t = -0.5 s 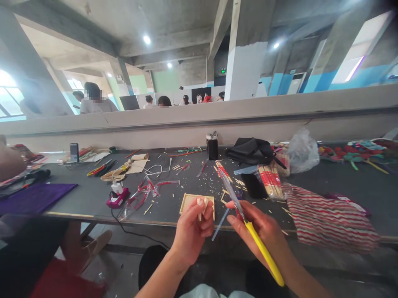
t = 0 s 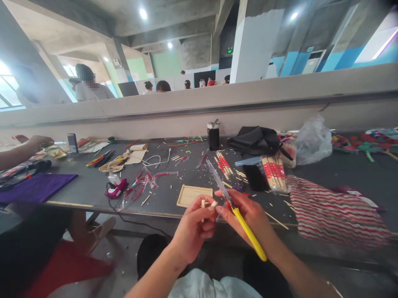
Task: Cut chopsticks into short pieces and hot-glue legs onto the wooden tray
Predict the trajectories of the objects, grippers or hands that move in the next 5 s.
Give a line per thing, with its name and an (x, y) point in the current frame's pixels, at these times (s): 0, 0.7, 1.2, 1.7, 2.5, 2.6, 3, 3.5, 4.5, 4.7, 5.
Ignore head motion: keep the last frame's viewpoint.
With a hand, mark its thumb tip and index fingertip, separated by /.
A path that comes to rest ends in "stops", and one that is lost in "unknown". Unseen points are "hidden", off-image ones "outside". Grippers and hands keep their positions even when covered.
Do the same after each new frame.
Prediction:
yellow-handled scissors: (236, 210) (238, 228) (232, 234) (231, 235) (229, 230) (233, 226) (246, 219) (235, 215) (242, 223) (238, 225) (235, 225)
bunch of short chopstick pieces: (207, 206) (199, 204) (197, 208) (199, 209) (201, 208) (204, 207) (203, 208) (210, 213) (215, 216) stops
left hand: (215, 207)/(212, 206) (204, 203)/(205, 205) (203, 209)/(207, 206) (204, 210)/(211, 215) (203, 210)/(211, 210) (204, 207)/(209, 207) (206, 199)/(211, 203) (213, 203)/(220, 208) (211, 211)/(220, 211) (212, 207)/(220, 207) (215, 214)/(221, 209)
right hand: (220, 207)/(216, 196) (231, 222)/(222, 211) (228, 226)/(214, 214) (228, 229)/(212, 217) (234, 227)/(216, 214) (232, 219)/(218, 208) (228, 212)/(229, 195) (216, 225)/(219, 199) (226, 224)/(223, 202) (224, 222)/(221, 203) (224, 225)/(218, 203)

